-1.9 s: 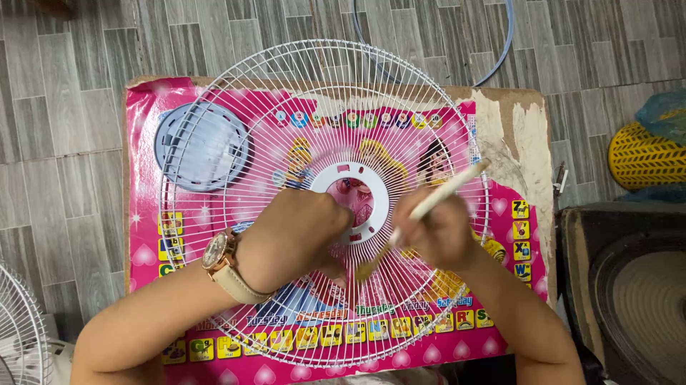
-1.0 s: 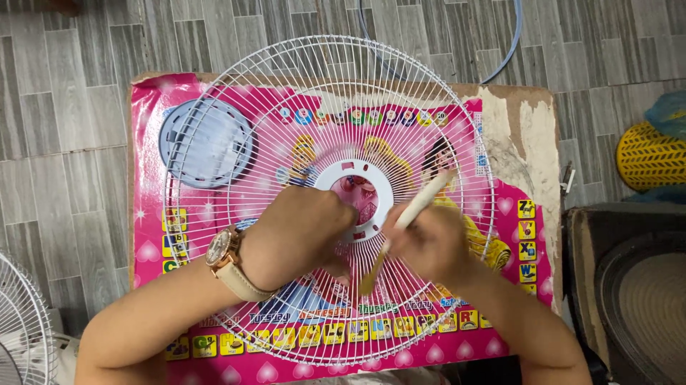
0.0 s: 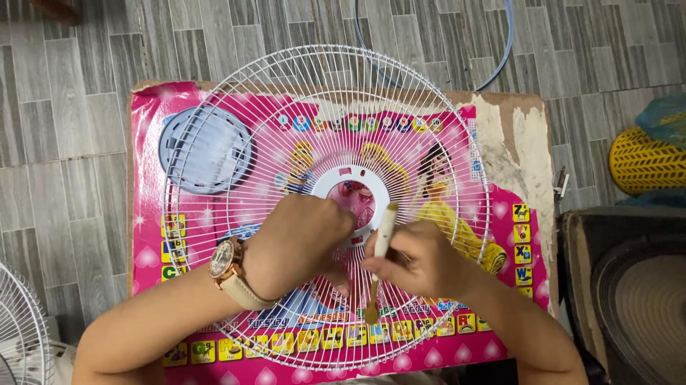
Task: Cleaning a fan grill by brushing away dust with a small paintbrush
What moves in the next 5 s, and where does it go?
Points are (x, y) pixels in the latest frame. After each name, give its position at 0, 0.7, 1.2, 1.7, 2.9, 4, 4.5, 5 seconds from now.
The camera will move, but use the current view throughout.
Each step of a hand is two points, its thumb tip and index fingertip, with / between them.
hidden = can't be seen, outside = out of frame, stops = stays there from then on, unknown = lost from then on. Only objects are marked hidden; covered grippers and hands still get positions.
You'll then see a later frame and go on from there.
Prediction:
small white-handled brush: (379, 255) (420, 209) (447, 201) (418, 196) (471, 200) (402, 238) (479, 206) (432, 211)
right hand: (365, 262)/(368, 257) (401, 216)/(399, 219) (429, 204)/(424, 208) (403, 200)/(440, 152) (498, 162)/(499, 165) (380, 215)/(405, 223) (521, 177)/(511, 159) (421, 180)/(438, 177)

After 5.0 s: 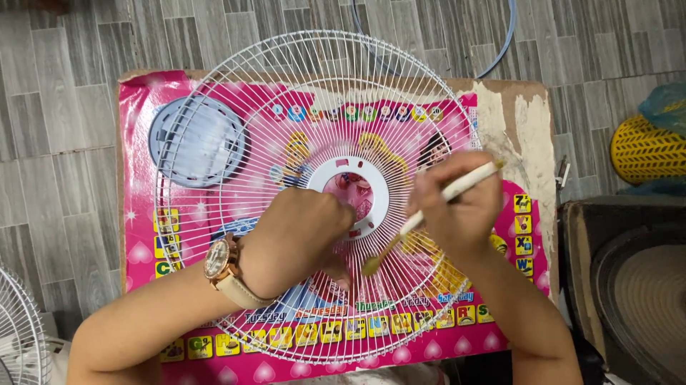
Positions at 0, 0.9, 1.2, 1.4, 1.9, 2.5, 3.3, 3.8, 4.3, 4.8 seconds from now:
small white-handled brush: (432, 206) (456, 215) (481, 189) (473, 187) (419, 182) (485, 188) (411, 212) (391, 244) (413, 206) (415, 234)
left hand: (335, 290)/(330, 232) (337, 284)/(331, 234) (339, 289)/(330, 232) (342, 291)/(330, 234) (343, 290)/(331, 233) (340, 289)/(331, 232) (339, 290)/(331, 233) (336, 291)/(330, 233) (314, 292)/(319, 240) (310, 289)/(323, 236)
right hand: (421, 174)/(439, 172) (448, 196)/(444, 164) (488, 178)/(477, 133) (471, 183)/(464, 159) (401, 189)/(431, 140) (466, 197)/(508, 156) (396, 214)/(403, 196) (373, 249)/(382, 223) (399, 205)/(417, 180) (397, 232)/(426, 206)

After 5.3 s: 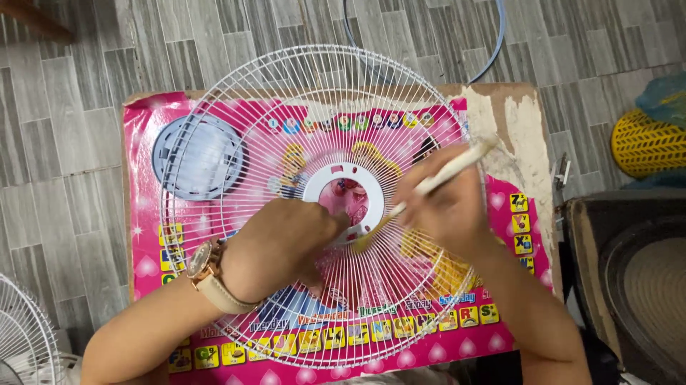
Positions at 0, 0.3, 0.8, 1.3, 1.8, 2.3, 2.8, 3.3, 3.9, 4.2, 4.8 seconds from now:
small white-handled brush: (423, 188) (405, 200) (400, 251) (389, 214) (361, 257) (366, 239) (392, 214) (389, 217) (383, 249) (427, 233) (436, 189)
left hand: (310, 296)/(324, 237) (309, 296)/(320, 241) (309, 291)/(319, 239) (308, 292)/(315, 242) (304, 293)/(311, 243) (311, 293)/(317, 221) (305, 293)/(317, 241) (312, 293)/(316, 242) (305, 289)/(315, 239) (307, 287)/(316, 236) (330, 293)/(321, 239)
right hand: (408, 190)/(433, 169) (401, 196)/(418, 178) (377, 261)/(400, 240) (379, 217)/(377, 215) (349, 263)/(357, 242) (355, 257)/(359, 202) (375, 216)/(376, 220) (372, 229)/(383, 187) (361, 261)/(387, 260) (401, 221)/(419, 237) (450, 175)/(435, 185)

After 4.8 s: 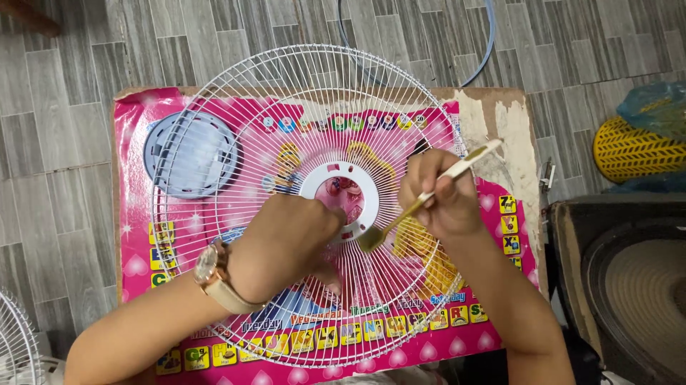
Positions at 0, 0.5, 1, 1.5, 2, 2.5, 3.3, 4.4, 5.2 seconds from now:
small white-handled brush: (431, 190) (417, 197) (415, 196) (412, 214) (442, 207) (410, 213) (422, 204) (395, 209) (449, 184)
right hand: (444, 177)/(429, 186) (384, 189)/(412, 189) (380, 197)/(414, 169) (378, 216)/(410, 208) (414, 192)/(441, 192) (384, 198)/(409, 204) (393, 190)/(415, 200) (369, 210)/(381, 202) (410, 175)/(431, 172)

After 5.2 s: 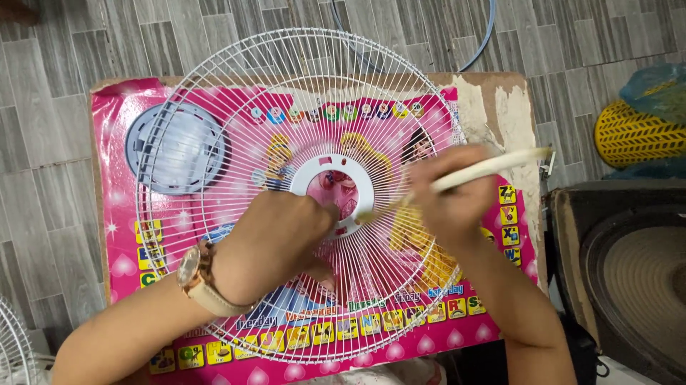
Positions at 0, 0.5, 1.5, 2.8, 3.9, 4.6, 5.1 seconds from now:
white wire fan grill: (327, 195) (334, 199) (349, 198) (359, 203) stops
small white-handled brush: (450, 182) (592, 196) (478, 313) (402, 227) (380, 245) (408, 206) (379, 240)
left hand: (323, 287)/(309, 236) (171, 304)/(149, 277) (231, 231)/(199, 157) (349, 332)/(353, 326) (371, 325)/(373, 328) (364, 327)/(369, 324) unknown
right hand: (408, 172)/(431, 168) (616, 209)/(607, 195) (449, 306)/(467, 284) (372, 214)/(384, 221) (371, 246)/(384, 232) (387, 211)/(403, 205) (370, 231)/(381, 221)

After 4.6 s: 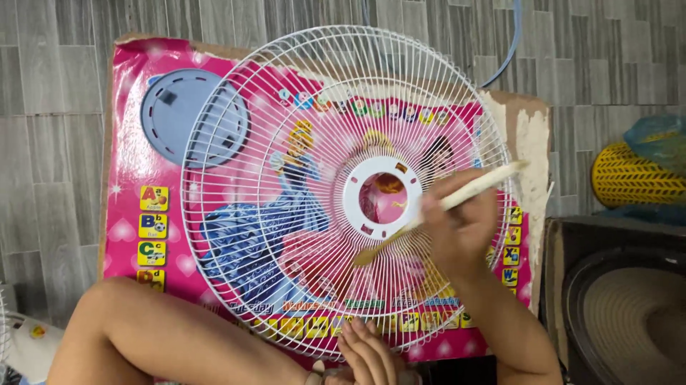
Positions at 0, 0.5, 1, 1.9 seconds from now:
small white-handled brush: (441, 206) (404, 236) (438, 215) (436, 215)
right hand: (419, 209)/(433, 205) (397, 227)/(407, 218) (413, 215)/(425, 198) (414, 213)/(430, 201)

